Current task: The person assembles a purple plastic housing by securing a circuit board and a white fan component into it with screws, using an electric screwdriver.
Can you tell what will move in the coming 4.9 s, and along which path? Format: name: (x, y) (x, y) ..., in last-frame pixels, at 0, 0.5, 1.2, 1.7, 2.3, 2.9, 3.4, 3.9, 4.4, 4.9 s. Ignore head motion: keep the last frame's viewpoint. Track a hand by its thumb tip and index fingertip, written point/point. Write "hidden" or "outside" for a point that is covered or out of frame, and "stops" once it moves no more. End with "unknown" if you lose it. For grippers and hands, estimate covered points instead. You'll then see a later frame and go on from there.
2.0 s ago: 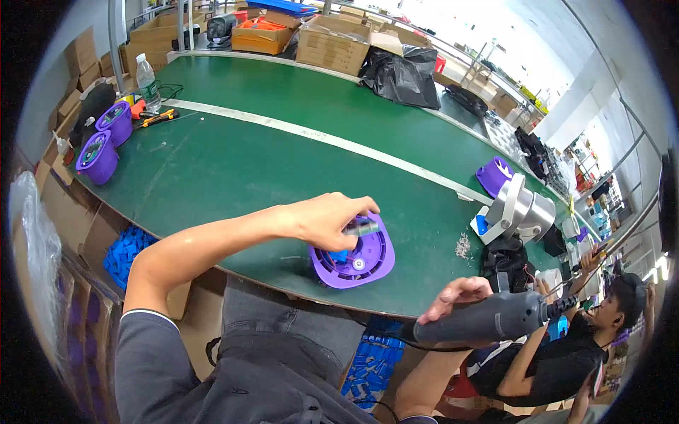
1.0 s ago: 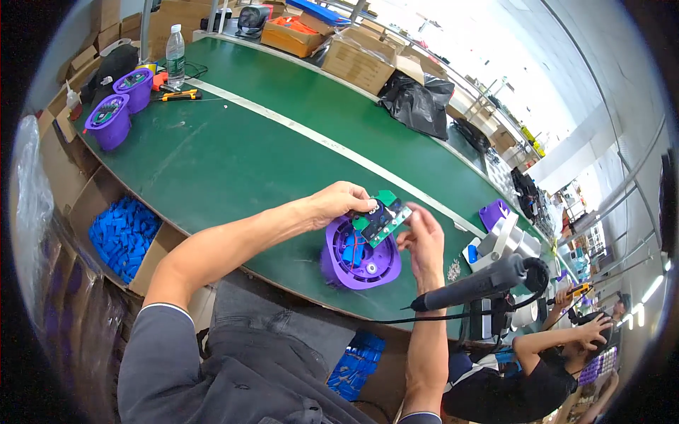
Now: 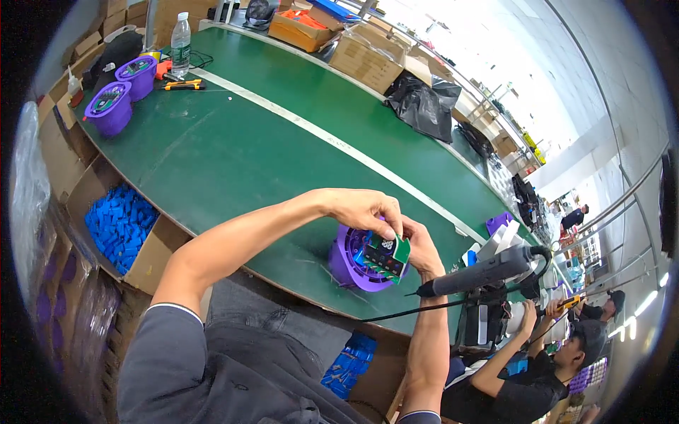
purple fan housing: (364, 258) (371, 258) (366, 253) (366, 253) (366, 253) (366, 253) (366, 253) (366, 253) (365, 241) (361, 246)
green circuit board: (384, 254) (350, 255) (404, 266) (396, 277) (388, 272) (380, 257) (389, 234) (387, 228) (378, 217) hidden
blue battery pack: (362, 255) (372, 244) (408, 264) (434, 278) (456, 296) (468, 306) hidden hidden hidden hidden
gray electric screwdriver: (480, 273) (480, 273) (480, 273) (480, 273) (480, 273) (480, 273) (480, 273) (480, 273) (460, 255) (492, 287)
left hand: (388, 244)/(396, 243) (340, 238)/(350, 245) (387, 252)/(395, 239) (401, 261)/(390, 263) (399, 263)/(389, 260) (387, 251)/(376, 250) (385, 223)/(370, 221) (358, 273)/(388, 240) (357, 228)/(363, 221) (344, 215)/(341, 223)
right hand: (386, 235)/(384, 218) (367, 237)/(364, 220) (417, 234)/(415, 239) (408, 252)/(412, 264) (402, 250)/(414, 267) (486, 271)/(485, 271) (349, 393)/(342, 393) (463, 332)/(463, 327) (435, 268)/(461, 254) (461, 283)/(482, 261)

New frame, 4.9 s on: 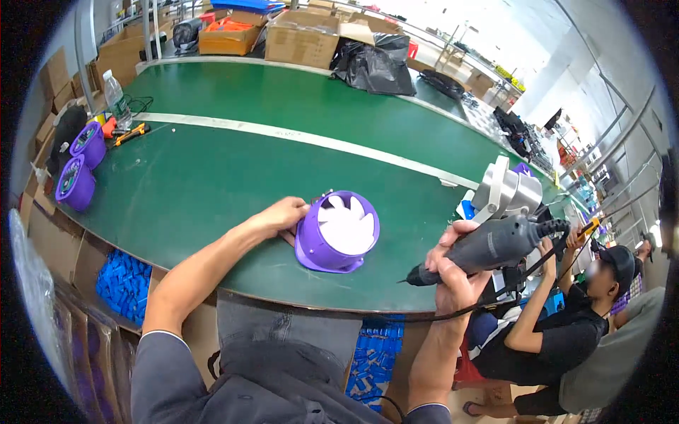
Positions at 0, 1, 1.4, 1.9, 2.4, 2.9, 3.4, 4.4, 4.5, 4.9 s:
purple fan housing: (337, 232) (328, 236) (328, 236) (323, 227) (320, 224) (314, 222) (316, 225) stops
gray electric screwdriver: (483, 248) (404, 213) (405, 215) (440, 223) (399, 205) (436, 233) (388, 216) (380, 210) stops
left hand: (310, 206)/(310, 215) (364, 240)/(372, 212) (366, 240)/(371, 207) (324, 258)/(367, 230) (318, 255)/(364, 235) (356, 246)/(352, 235) (365, 232)/(360, 227) stops
right hand: (439, 254)/(461, 220) (394, 218)/(406, 202) (390, 223)/(404, 207) (425, 225)/(439, 213) (384, 225)/(396, 205) (441, 237)/(454, 219) (385, 224)/(401, 208) (379, 220)/(395, 205) stops

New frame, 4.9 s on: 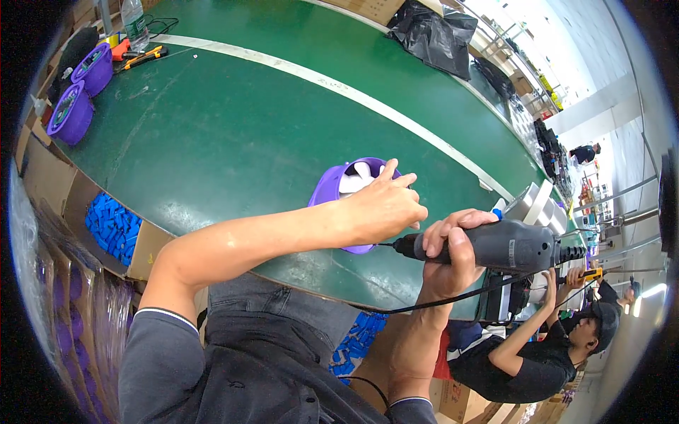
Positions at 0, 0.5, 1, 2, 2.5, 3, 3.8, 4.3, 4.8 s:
gray electric screwdriver: (488, 246) (487, 246) (487, 247) (543, 285) (518, 267) (493, 266) (488, 251) (514, 268) (535, 282)
left hand: (411, 228)/(408, 220) (412, 227)/(408, 221) (409, 223)/(406, 218) (436, 232)/(440, 229) (346, 243)/(405, 210) (344, 246)/(406, 214) (363, 256)/(410, 213) (360, 255)/(407, 225) (424, 244)/(427, 230)
right hand: (455, 230)/(470, 218) (453, 232)/(470, 219) (448, 238)/(460, 226) (534, 266)/(545, 257) (486, 256)/(500, 239) (448, 253)/(468, 236) (429, 254)/(445, 238) (485, 259)/(494, 243) (522, 264)/(535, 252)

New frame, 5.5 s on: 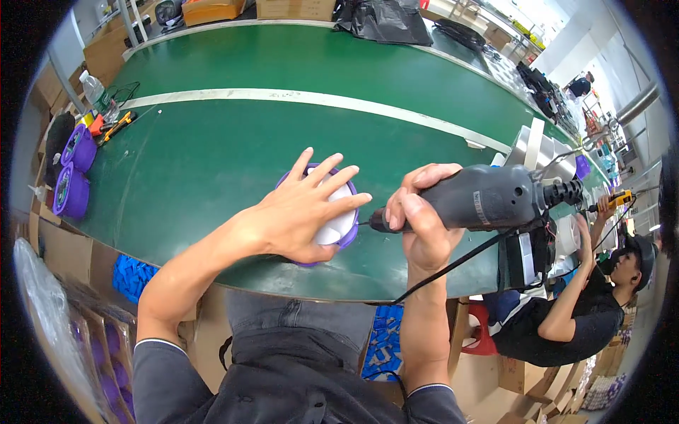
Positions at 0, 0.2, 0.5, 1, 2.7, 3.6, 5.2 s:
purple fan housing: (317, 214) (317, 215) (322, 214) (322, 212) (294, 171) (410, 75) (410, 75)
gray electric screwdriver: (467, 199) (454, 193) (443, 190) (448, 188) (520, 250) (483, 266) (439, 232)
left hand: (331, 245)/(366, 196) (331, 244)/(363, 195) (330, 247)/(368, 193) (344, 248)/(356, 177) (344, 215)/(344, 200) (410, 184)/(417, 167) (260, 104)/(259, 78)
right hand: (410, 197)/(426, 176) (401, 196)/(422, 173) (402, 194)/(416, 176) (376, 202)/(392, 183) (445, 236)/(469, 218) (473, 247)/(487, 223) (421, 167)/(434, 144)

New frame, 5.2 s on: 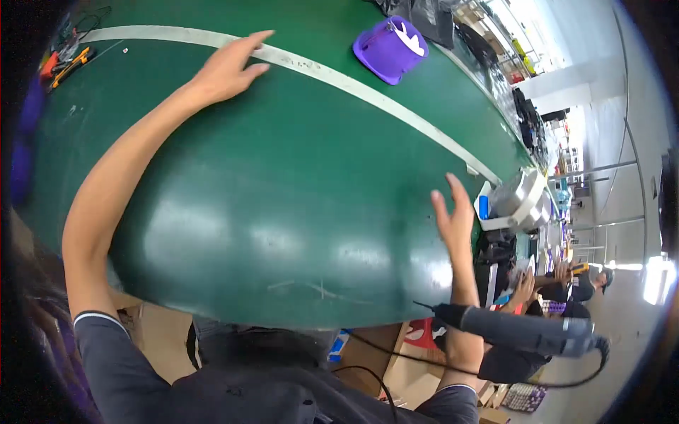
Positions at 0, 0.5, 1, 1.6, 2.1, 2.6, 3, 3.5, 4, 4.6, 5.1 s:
gray electric screwdriver: (515, 330) (515, 330) (515, 330) (516, 340) (517, 319) (541, 342) (554, 349) (569, 365) (560, 340) (573, 356) (568, 344)
purple fan housing: hidden hidden hidden hidden hidden (365, 220) (402, 260) (386, 246) (385, 251) (389, 259) (400, 272)
left hand: (266, 68)/(273, 34) (129, 164)/(121, 121) (42, 201)/(41, 190) unknown
right hand: (430, 193)/(447, 172) (461, 199)/(475, 193) (460, 314)/(481, 269) (445, 288)/(490, 256) (461, 281)/(495, 260) (497, 306)/(541, 292) (523, 311)/(544, 296) (538, 298)/(551, 289) (529, 283)/(542, 263) (514, 290)/(526, 267) (533, 281)/(545, 266)

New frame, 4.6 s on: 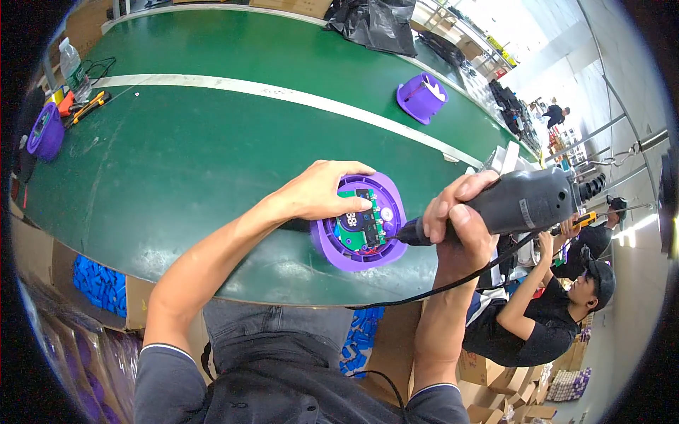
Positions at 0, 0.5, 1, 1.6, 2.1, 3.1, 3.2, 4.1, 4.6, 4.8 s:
gray electric screwdriver: (499, 207) (507, 217) (528, 216) (472, 167) (458, 164) (520, 195) (530, 211) (541, 297) (535, 318) (529, 322)
purple fan housing: (358, 223) (361, 224) (365, 224) (345, 216) (346, 220) (358, 219) (363, 217) (348, 213) stops
left hand: (367, 207)/(370, 173) (368, 208)/(380, 176) (367, 203)/(372, 197) (329, 151)/(324, 152) (339, 170)/(332, 170) (342, 208)/(344, 199) (340, 208)/(337, 200) (328, 203)/(333, 197) (427, 201)/(431, 197) (431, 192)/(446, 191)
right hand: (458, 207)/(468, 188) (484, 202)/(497, 190) (523, 196)/(532, 179) (444, 154)/(449, 136) (423, 150)/(433, 133) (502, 181)/(512, 163) (514, 198)/(522, 179) (522, 292)/(530, 276) (512, 309)/(524, 294) (505, 316)/(520, 304)

